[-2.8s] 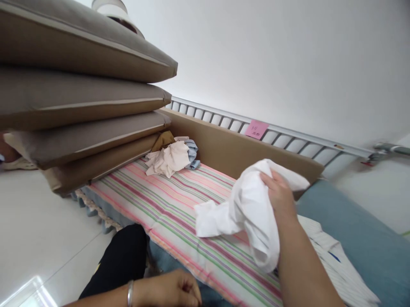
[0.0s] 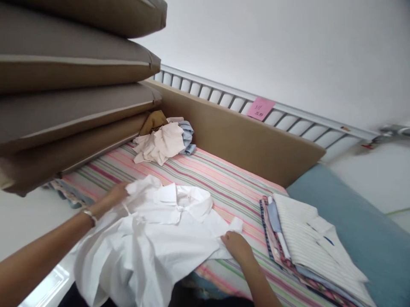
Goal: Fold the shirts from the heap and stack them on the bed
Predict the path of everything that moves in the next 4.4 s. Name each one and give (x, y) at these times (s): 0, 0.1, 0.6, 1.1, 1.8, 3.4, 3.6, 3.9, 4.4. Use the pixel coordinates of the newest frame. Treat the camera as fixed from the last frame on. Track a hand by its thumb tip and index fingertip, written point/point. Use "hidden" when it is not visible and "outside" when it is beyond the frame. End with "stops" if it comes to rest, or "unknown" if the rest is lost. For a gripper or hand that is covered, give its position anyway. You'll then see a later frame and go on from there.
white short-sleeved blouse: (157, 236) (156, 232) (166, 239) (161, 237) (180, 239) (177, 269) (187, 238) (238, 156) (209, 204)
left hand: (129, 191)/(132, 188) (121, 183)/(122, 180) (160, 185)/(165, 182) (158, 176)/(157, 176) (148, 175)/(162, 162) (60, 70)/(70, 84) unknown
right hand: (225, 234)/(226, 241) (226, 230)/(226, 236) (214, 215)/(214, 213) (222, 212)/(222, 218) (275, 215)/(268, 213) unknown

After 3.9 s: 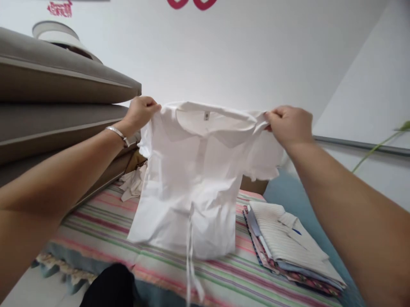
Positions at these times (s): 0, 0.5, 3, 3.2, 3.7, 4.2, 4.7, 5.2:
white short-sleeved blouse: (199, 179) (189, 220) (185, 250) (181, 240) (180, 236) (183, 230) (184, 230) (187, 230)
left hand: (160, 109)/(157, 114) (134, 212)/(136, 216) (149, 245)/(151, 235) (161, 236)/(162, 226) unknown
right hand: (267, 111)/(265, 123) (238, 269)/(230, 258) (229, 267)/(227, 259) (200, 249)/(201, 242) (216, 240)/(218, 236) (217, 245)/(218, 236) (216, 239)/(217, 232) (215, 237)/(215, 231)

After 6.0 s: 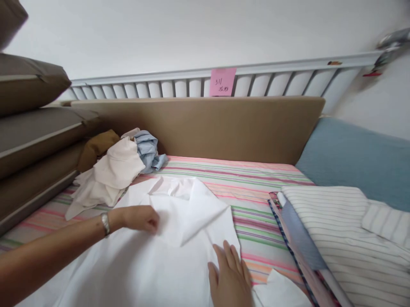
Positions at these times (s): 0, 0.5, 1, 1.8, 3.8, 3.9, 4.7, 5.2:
white short-sleeved blouse: (160, 260) (167, 254) (168, 254) (164, 251) (167, 252) (165, 253) (163, 257) (173, 255)
left hand: (156, 226)/(155, 227) (179, 181)/(175, 183) (179, 178)/(178, 179) (170, 173)/(169, 173) (173, 180)/(174, 173) (177, 182)/(177, 173) (194, 202)/(184, 205) (214, 172)/(213, 168)
right hand: (215, 263)/(215, 246) (215, 261)/(214, 245) (214, 261)/(214, 245) (213, 259)/(214, 245) (211, 258)/(214, 244) (212, 259)/(214, 245) (211, 258)/(212, 245) (220, 254)/(214, 241)

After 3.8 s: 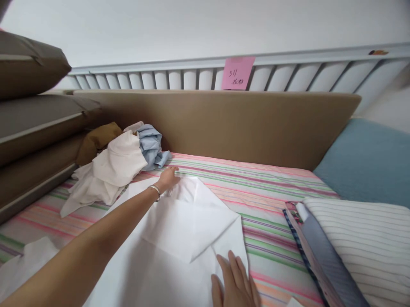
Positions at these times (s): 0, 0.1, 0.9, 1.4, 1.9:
white short-sleeved blouse: (167, 260) (165, 261) (162, 268) (174, 268) (163, 267)
left hand: (177, 179)/(178, 171) (181, 181)/(181, 172) (199, 206)/(188, 209) (223, 174)/(222, 170) (197, 196)/(194, 191)
right hand: (217, 274)/(220, 256) (218, 274)/(220, 257) (218, 274)/(218, 258) (229, 274)/(222, 256) (219, 279)/(210, 264)

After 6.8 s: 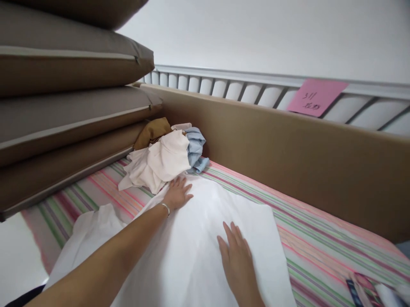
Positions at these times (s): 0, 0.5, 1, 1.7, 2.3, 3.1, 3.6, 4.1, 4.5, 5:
white short-sleeved blouse: (189, 256) (198, 256) outside outside outside outside outside outside outside outside
left hand: (192, 196)/(192, 185) (194, 186)/(193, 177) (98, 259)/(112, 236) outside outside outside outside outside outside outside
right hand: (222, 241)/(225, 227) (248, 215)/(256, 209) unknown

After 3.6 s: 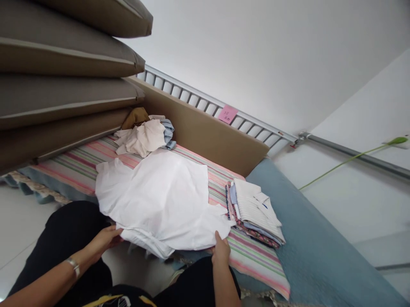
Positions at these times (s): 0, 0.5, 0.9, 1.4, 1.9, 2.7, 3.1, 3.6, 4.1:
white short-sleeved blouse: (163, 200) (165, 201) (166, 200) (166, 201) (168, 197) (172, 184) (173, 184) (172, 185) (165, 201)
left hand: (127, 230)/(124, 231) (128, 227)/(126, 228) (132, 234)/(132, 230) (132, 230)/(132, 229) (134, 204)/(137, 215) (142, 188)/(143, 187) (148, 192)/(149, 183) (145, 190)/(141, 189) (116, 237)/(118, 238)
right hand: (216, 229)/(217, 229) (214, 232)/(211, 232) (196, 232)/(196, 238) (185, 237)/(186, 238) (193, 224)/(191, 226) (194, 205)/(195, 202) (185, 203)/(188, 195) (187, 206)/(190, 208) (182, 255)/(177, 256)

